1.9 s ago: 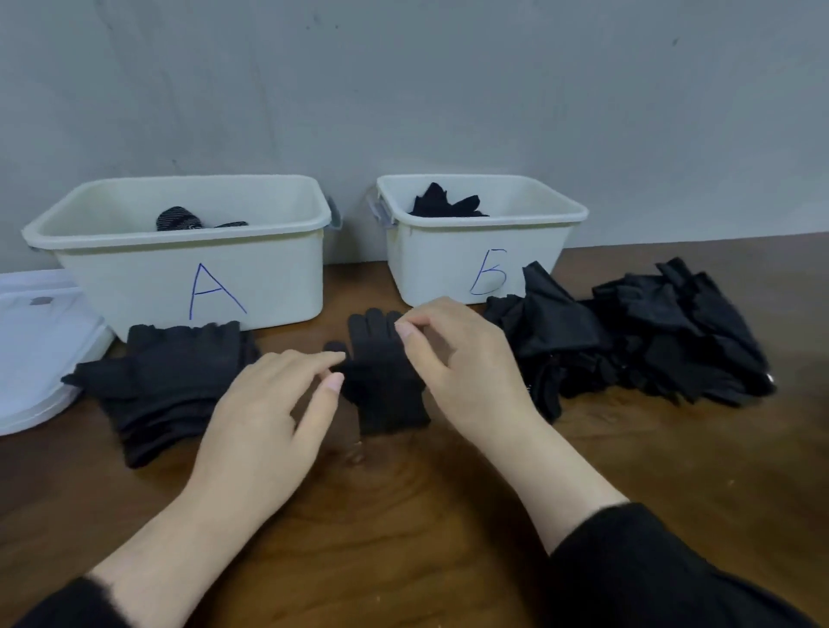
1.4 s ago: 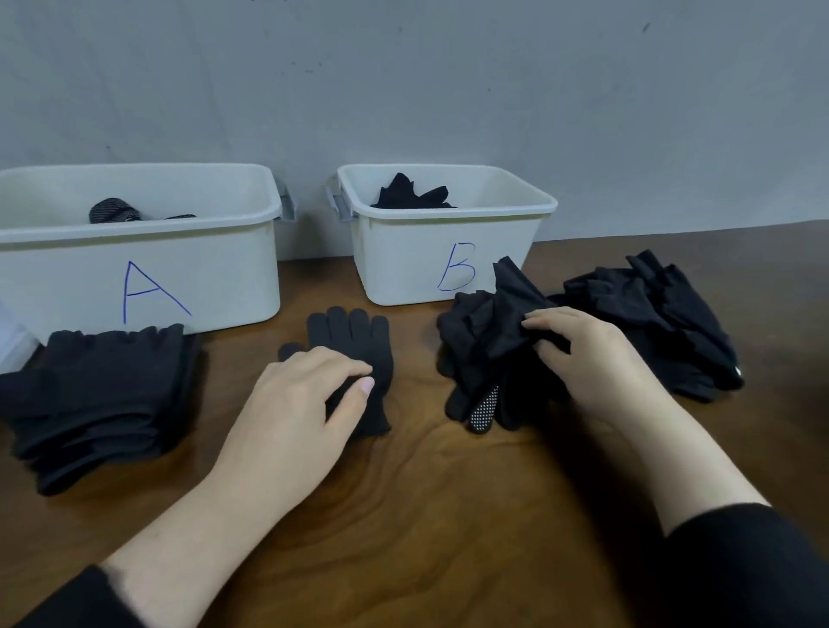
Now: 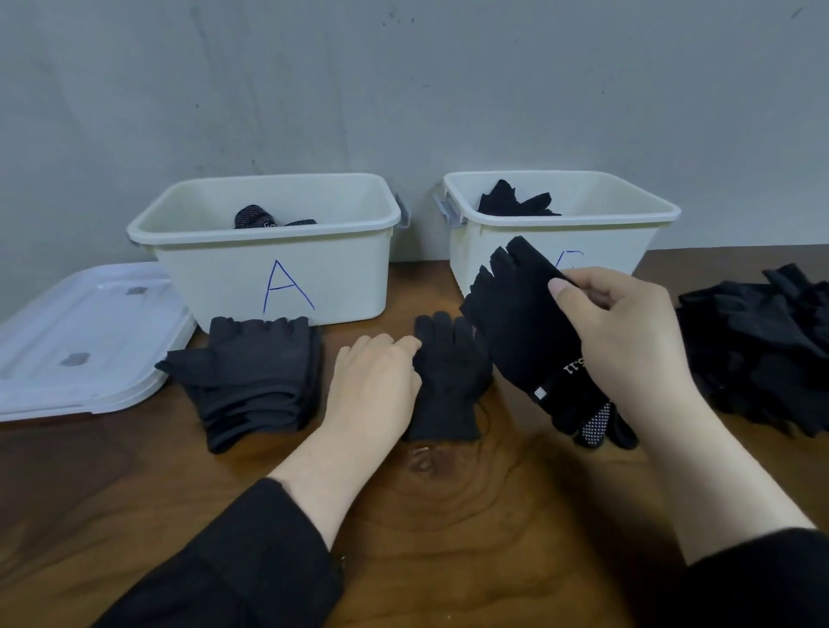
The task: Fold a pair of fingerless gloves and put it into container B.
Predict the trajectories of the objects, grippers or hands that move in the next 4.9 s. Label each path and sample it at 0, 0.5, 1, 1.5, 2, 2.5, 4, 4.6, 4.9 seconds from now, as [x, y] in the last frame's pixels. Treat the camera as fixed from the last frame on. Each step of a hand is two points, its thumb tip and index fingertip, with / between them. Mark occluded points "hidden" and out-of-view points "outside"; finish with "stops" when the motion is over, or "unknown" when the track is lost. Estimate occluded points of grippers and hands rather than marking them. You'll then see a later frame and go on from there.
black fingerless glove: [531, 330] [463, 357] [478, 378] [472, 372] [480, 388] [480, 388] [480, 388] [512, 413] [509, 425]
black fingerless glove with logo: [249, 360] [249, 360] [249, 360] [249, 360] [259, 350] [263, 326] [483, 323] [481, 364] [482, 371]
black full-finger glove: [448, 373] [404, 383] [368, 365] stops
left hand: [407, 357]/[417, 332] [394, 348]/[404, 331] [454, 386]/[464, 355] [448, 377]/[456, 368] [304, 388]/[284, 360] [241, 321]/[262, 325] [446, 328]/[447, 301] [505, 415]/[496, 386] [497, 425]/[503, 394]
right hand: [558, 277]/[546, 281] [443, 387]/[449, 356] [480, 401]/[480, 408] [467, 385]/[488, 413] [334, 418]/[323, 380] [332, 424]/[323, 393] [531, 303]/[521, 276] [499, 342]/[499, 359] [485, 355]/[486, 364]

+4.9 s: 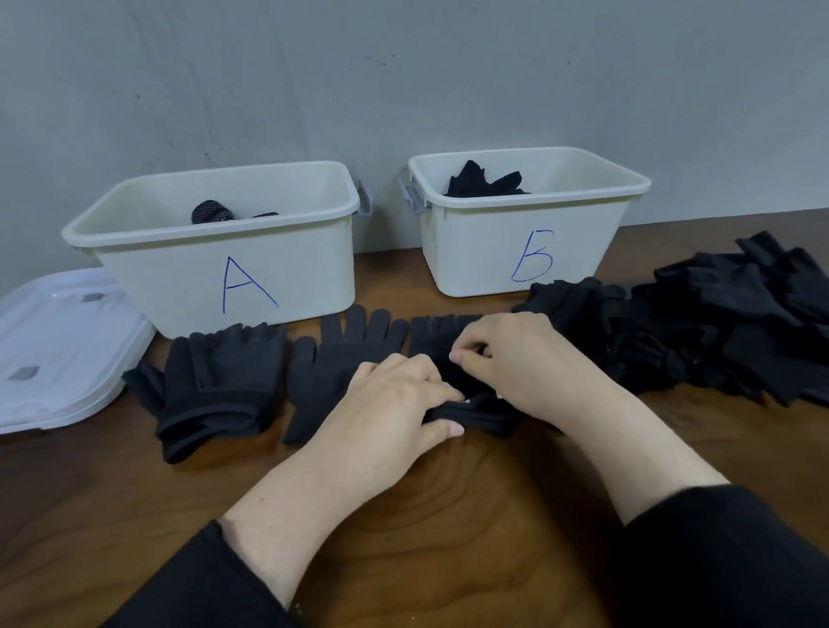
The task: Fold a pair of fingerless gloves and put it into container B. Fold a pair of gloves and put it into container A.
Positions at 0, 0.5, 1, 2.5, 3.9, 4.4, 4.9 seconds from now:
black fingerless glove: [477, 414] [465, 413] [470, 349] [491, 138] [487, 187] stops
black fingerless glove with logo: [451, 360] [456, 375] [457, 329] [490, 120] [485, 182] stops
black glove with dotted palm: hidden hidden hidden hidden [595, 337] [534, 342] [427, 224]
left hand: [466, 416]/[473, 382] [459, 397]/[450, 416] [429, 353]/[419, 311] [398, 267]/[404, 252] [539, 359]/[538, 324] [508, 323]/[515, 314] [423, 162]/[429, 204]
right hand: [453, 344]/[456, 353] [452, 360]/[449, 313] [474, 298]/[469, 253] [513, 96]/[516, 100] [597, 305]/[589, 305] [559, 301]/[547, 299] [585, 291]/[566, 291]

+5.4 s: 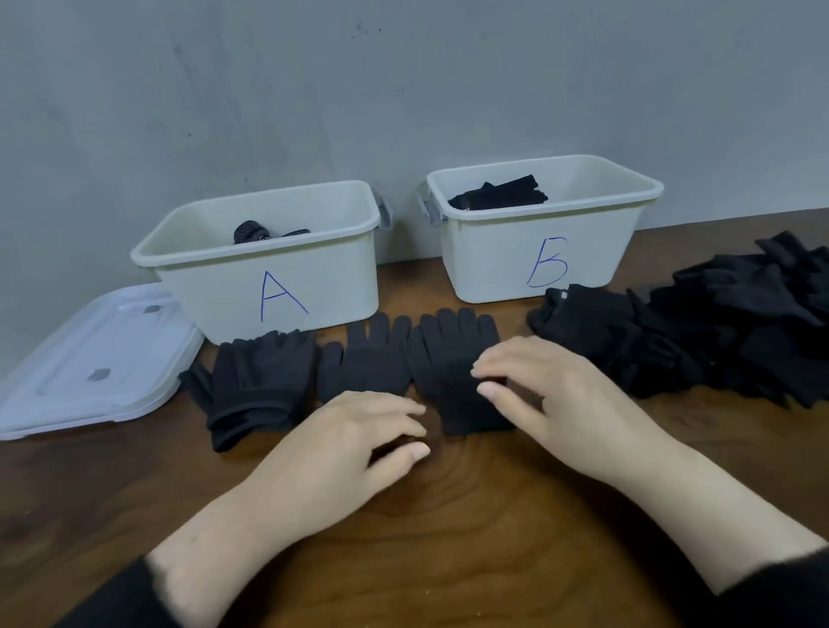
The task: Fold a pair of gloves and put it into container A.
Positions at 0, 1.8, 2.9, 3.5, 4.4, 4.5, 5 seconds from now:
black glove with dotted palm: [456, 366] [385, 370] [364, 353] stops
black glove with dotted palm: [577, 385] [577, 385] [583, 364] [577, 292] [480, 288] [481, 282] [455, 376]
left hand: [431, 447]/[440, 427] [314, 415]/[348, 413] [461, 386]/[478, 376] [453, 374]/[468, 362] [417, 358]/[429, 341] [409, 358]/[422, 340] [406, 357]/[430, 346]
right hand: [485, 384]/[472, 373] [352, 437]/[350, 417] [591, 305]/[587, 285] [601, 241]/[607, 217] [506, 205]/[519, 211] [499, 194]/[507, 199] [489, 445]/[486, 422]

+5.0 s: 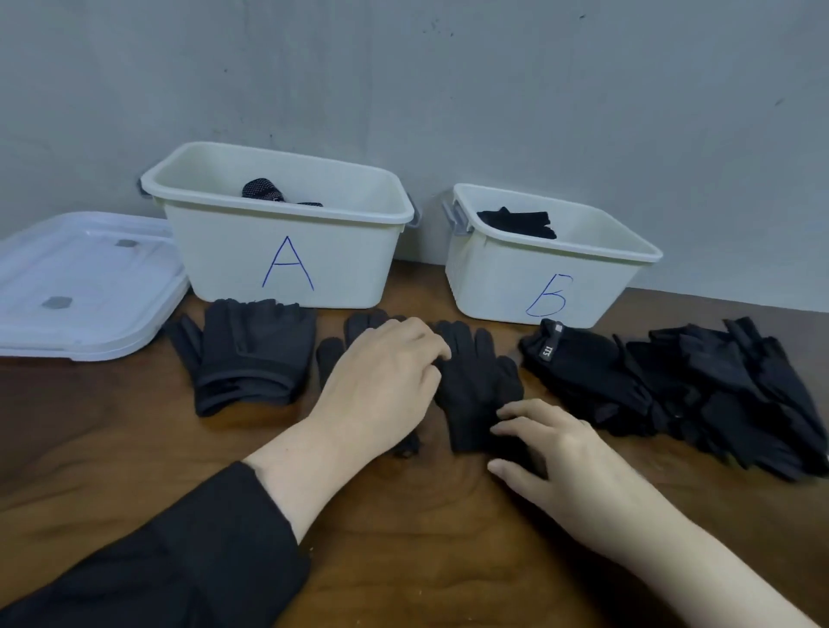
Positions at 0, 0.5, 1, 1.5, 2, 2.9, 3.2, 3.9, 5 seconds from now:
black glove with dotted palm: [356, 343] [384, 357] [388, 373] [465, 345] [518, 331] [533, 299] [490, 293] [480, 379] [482, 382]
black glove with dotted palm: [479, 386] [473, 371] [490, 403] [490, 403] [490, 403] [490, 403] [490, 403] [495, 419] [500, 421]
left hand: [424, 357]/[445, 351] [416, 403]/[414, 389] [395, 419]/[386, 423] [458, 325]/[462, 334] [450, 376]/[439, 399] [417, 368]/[425, 351] [407, 356]/[418, 348] [477, 430]/[475, 404] [495, 456]/[479, 427]
right hand: [488, 457]/[483, 435] [457, 405]/[449, 413] [456, 399]/[449, 411] [501, 339]/[468, 340] [558, 311]/[548, 299] [557, 224]/[549, 231] [526, 324]/[507, 322] [503, 454]/[490, 433] [498, 449]/[487, 437]

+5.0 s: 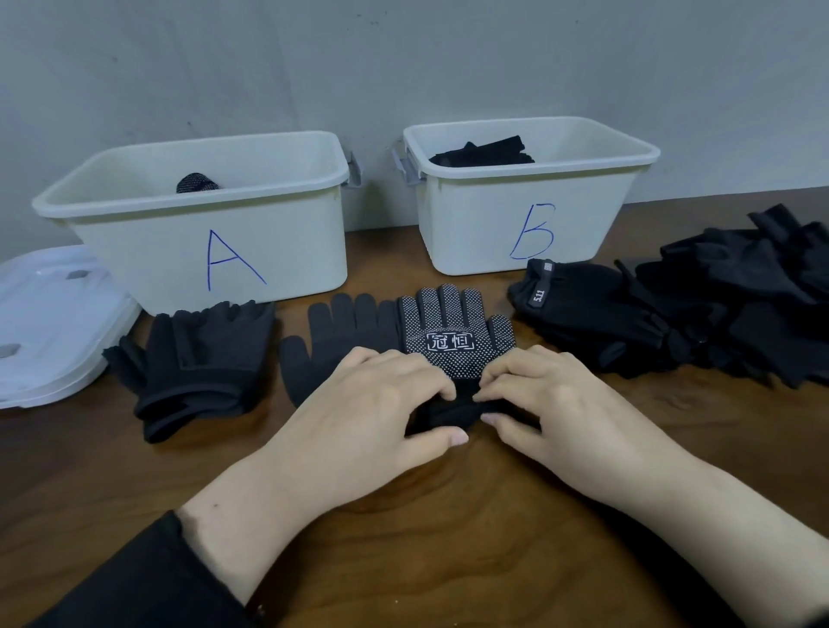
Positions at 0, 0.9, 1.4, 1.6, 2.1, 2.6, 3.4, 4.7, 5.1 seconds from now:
black glove with dotted palm: [453, 347] [457, 342] [455, 341] [452, 340] [457, 340] [465, 354] [456, 353] [482, 387] [462, 351]
black glove with dotted palm: [460, 392] [460, 364] [460, 361] [458, 360] [460, 352] [469, 359] [458, 358] [483, 390] [463, 355]
left hand: [471, 430]/[458, 398] [446, 367]/[455, 321] [434, 375]/[447, 369] [447, 384]/[453, 353] [439, 368]/[451, 352] [442, 349]/[451, 329] [445, 375]/[445, 336] [433, 349]/[440, 343] [340, 272]/[354, 262]
right hand: [482, 419]/[472, 407] [479, 372]/[477, 333] [479, 365]/[468, 364] [475, 399]/[460, 357] [488, 366]/[473, 362] [492, 355]/[478, 334] [475, 376]/[462, 328] [458, 384]/[438, 357] [456, 352]/[437, 344]

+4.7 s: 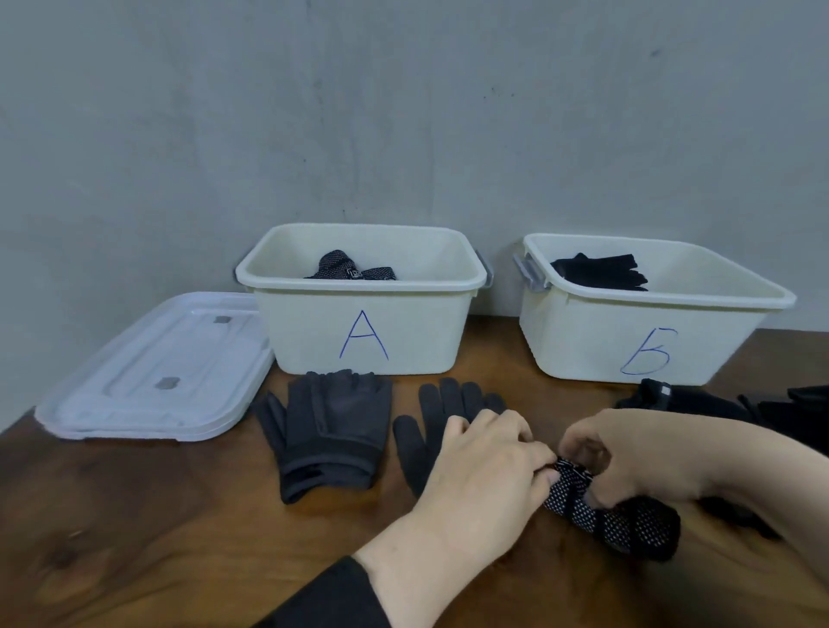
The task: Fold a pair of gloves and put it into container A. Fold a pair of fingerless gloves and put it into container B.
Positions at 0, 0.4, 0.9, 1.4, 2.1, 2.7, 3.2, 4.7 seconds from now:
black glove with dotted palm: [602, 511] [589, 471] [411, 216] [305, 272] [298, 262] stops
black glove with dotted palm: [609, 518] [596, 478] [416, 225] [307, 275] [300, 265] stops
black fingerless glove with wrist strap: [686, 404] [686, 404] [686, 404] [686, 404] [686, 404] [686, 404] [694, 428] [606, 442]
left hand: [557, 461]/[556, 452] [498, 380]/[500, 367] [239, 269]/[258, 254] [224, 268]/[251, 253] [440, 412]/[445, 417] [475, 510]/[469, 509] [594, 476]/[586, 461] [565, 409]/[533, 446]
right hand: [578, 503]/[553, 467] [585, 471]/[564, 458] [415, 218]/[410, 212] [302, 253]/[318, 263] [467, 419]/[459, 430] [501, 494]/[497, 505] [631, 437]/[648, 402] [668, 402]/[638, 388]

